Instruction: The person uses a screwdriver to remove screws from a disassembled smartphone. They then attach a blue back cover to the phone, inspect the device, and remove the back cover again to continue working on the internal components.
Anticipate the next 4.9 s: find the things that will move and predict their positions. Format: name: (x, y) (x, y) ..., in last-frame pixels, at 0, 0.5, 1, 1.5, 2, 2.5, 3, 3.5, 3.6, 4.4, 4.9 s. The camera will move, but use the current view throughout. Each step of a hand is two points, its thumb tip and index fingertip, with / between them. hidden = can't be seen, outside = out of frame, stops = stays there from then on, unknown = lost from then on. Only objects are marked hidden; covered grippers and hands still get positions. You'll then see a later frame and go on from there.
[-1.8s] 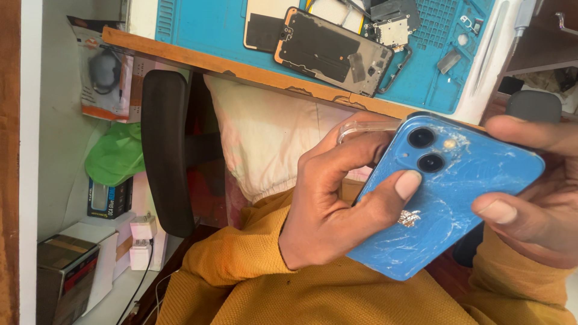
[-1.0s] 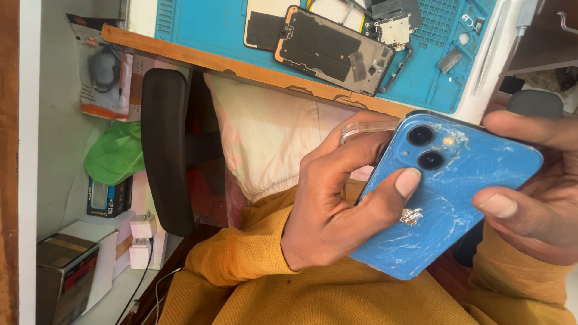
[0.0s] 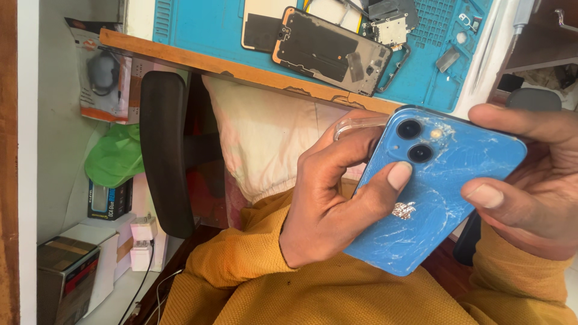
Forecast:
blue smartphone with cracked back: (432, 188) (427, 183) (412, 188) (459, 166) (400, 147) (375, 157) (378, 152) (367, 133) (365, 132) (376, 106) (353, 69)
clear phone case: (359, 131) (355, 127) (355, 126) (388, 160) (368, 161) (360, 154) (366, 152) (363, 133) (362, 131) (376, 106) (353, 69)
left hand: (402, 175)/(401, 152) (397, 168)/(398, 150) (385, 143)/(403, 151) (381, 145)/(417, 117) (381, 110)/(405, 84) (330, 104)/(372, 82) (415, 151)/(391, 76) (370, 117)/(361, 41) (367, 117)/(365, 55) (352, 72)/(379, 60) (319, 36)/(333, 25)
right hand: (470, 186)/(484, 121) (466, 178)/(473, 112) (470, 196)/(455, 130) (537, 133)/(494, 115) (445, 82)/(445, 89) (383, 97)/(391, 95) (402, 90)/(401, 72) (429, 93)/(385, 98) (421, 96)/(384, 88) (410, 89)/(404, 64) (398, 90)/(385, 61)

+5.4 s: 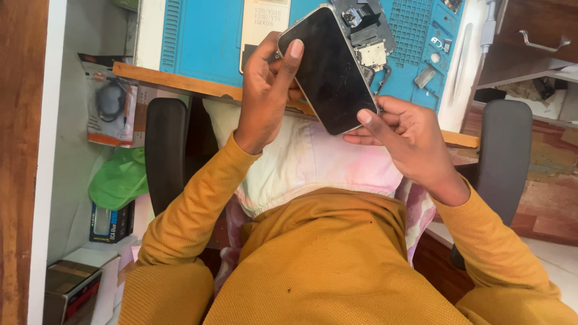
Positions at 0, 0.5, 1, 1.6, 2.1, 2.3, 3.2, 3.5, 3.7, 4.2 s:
blue smartphone with cracked back: (328, 70) (342, 74) (313, 108) (313, 116) (323, 127) (325, 134) (338, 140) (344, 138) (340, 138) (352, 159)
clear phone case: (328, 70) (342, 74) (313, 108) (313, 116) (324, 127) (325, 134) (338, 140) (344, 138) (340, 138) (350, 159)
left hand: (295, 49)/(304, 36) (303, 63)/(307, 37) (312, 104)/(338, 91) (320, 102)/(339, 85) (292, 68)/(353, 101) (293, 72)/(350, 110) (297, 70)/(366, 77) (298, 75)/(373, 89) (297, 67)/(374, 79) (309, 114)/(372, 93)
right hand: (363, 115)/(361, 122) (350, 133)/(347, 100) (330, 166)/(321, 139) (323, 171)/(308, 153) (336, 185)/(327, 104) (333, 193)/(323, 109) (377, 120)/(311, 134) (385, 112)/(318, 119) (380, 121)/(316, 126) (384, 127)/(319, 157)

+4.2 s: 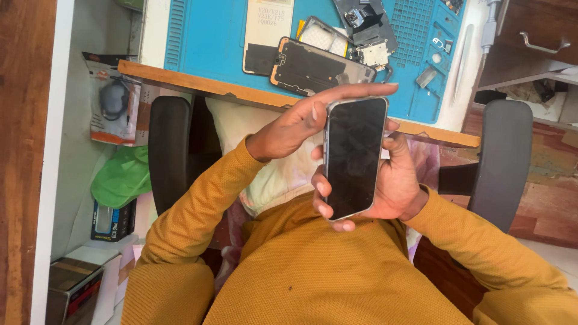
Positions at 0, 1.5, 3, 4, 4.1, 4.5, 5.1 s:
blue smartphone with cracked back: (354, 157) (510, 77) (575, 68) outside outside outside hidden
clear phone case: (352, 157) (508, 77) (572, 67) hidden hidden hidden hidden
wooden drawer with metal handle: (544, 48) (547, 46) (552, 105) (549, 111) (549, 111) (534, 94) (548, 43)
left hand: (312, 112)/(374, 91) (319, 68)/(332, 66) (316, 66)/(327, 64) (323, 77)/(329, 74) (322, 77)/(329, 74) (323, 80)/(330, 76) (295, 80)/(280, 34)
right hand: (386, 126)/(321, 155) (486, 78)/(487, 58) (538, 36)/(564, 28) (505, 111)/outside (505, 116)/outside (517, 90)/outside outside

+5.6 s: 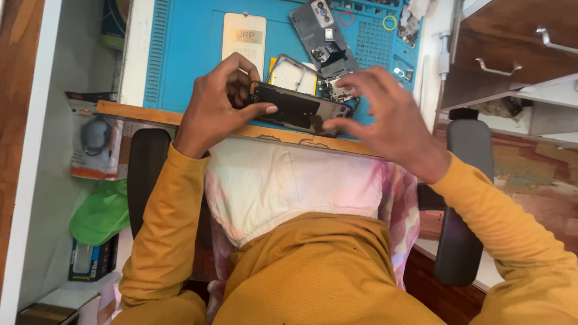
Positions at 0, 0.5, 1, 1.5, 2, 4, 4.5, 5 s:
black and grey phone frame: (301, 110) (288, 94) (283, 127) (288, 132) (296, 121) (298, 115) (296, 123) (300, 119)
left hand: (275, 108)/(253, 82) (245, 69)/(269, 52) (249, 83)/(281, 93) (257, 83)/(288, 96) (277, 58)/(309, 82) unknown
right hand: (329, 125)/(340, 83) (319, 127)/(325, 77) (308, 154)/(306, 127) (316, 155)/(302, 137) (316, 154)/(314, 132) (304, 157)/(313, 92) (303, 165)/(309, 100) (306, 157)/(313, 95)

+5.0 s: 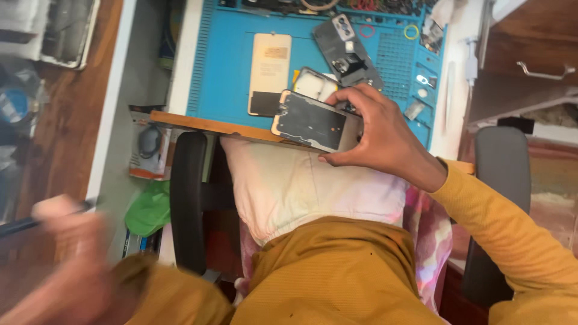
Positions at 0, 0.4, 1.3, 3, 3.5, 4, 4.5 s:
black and grey phone frame: (318, 124) (320, 120) (301, 152) (319, 136) (320, 136) (314, 134) (333, 120)
black smartphone: (41, 219) (118, 184) (340, 267) hidden hidden hidden hidden
left hand: (78, 203)/outside (197, 154)/(32, 205) (309, 290)/(357, 212) unknown
right hand: (324, 159)/(331, 102) (327, 157)/(335, 102) (317, 182)/(320, 125) (327, 167)/(337, 113) (328, 169)/(336, 114) (324, 167)/(328, 110) (339, 159)/(347, 89)

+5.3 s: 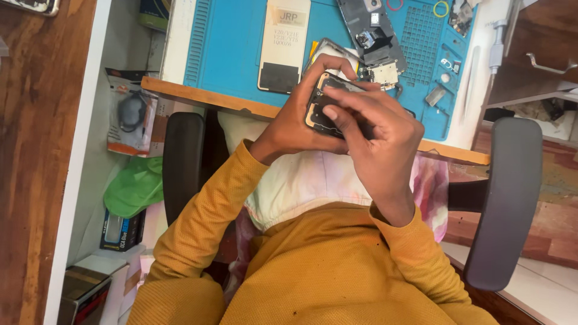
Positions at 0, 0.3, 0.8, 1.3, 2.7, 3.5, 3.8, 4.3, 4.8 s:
black and grey phone frame: (348, 110) (344, 116) (342, 116) (344, 114) (352, 135) (326, 113) (323, 115) (319, 115) (311, 112)
small dark scraper card: hidden hidden hidden hidden (353, 99) (337, 57) (330, 58) hidden hidden
left hand: (349, 148)/(345, 80) (353, 149)/(346, 87) (347, 148)/(335, 94) (350, 141)/(330, 91) (343, 144)/(344, 66) (298, 78)/(342, 53) (301, 62)/(358, 72) (300, 66)/(346, 83) (296, 61)/(347, 84)
right hand: (331, 107)/(335, 89) (327, 114)/(332, 99) (326, 112)/(331, 98) (317, 119)/(320, 107) (353, 107)/(355, 91) (337, 65)/(346, 50) (328, 67)/(335, 53) (325, 67)/(330, 53) (320, 71)/(324, 60)

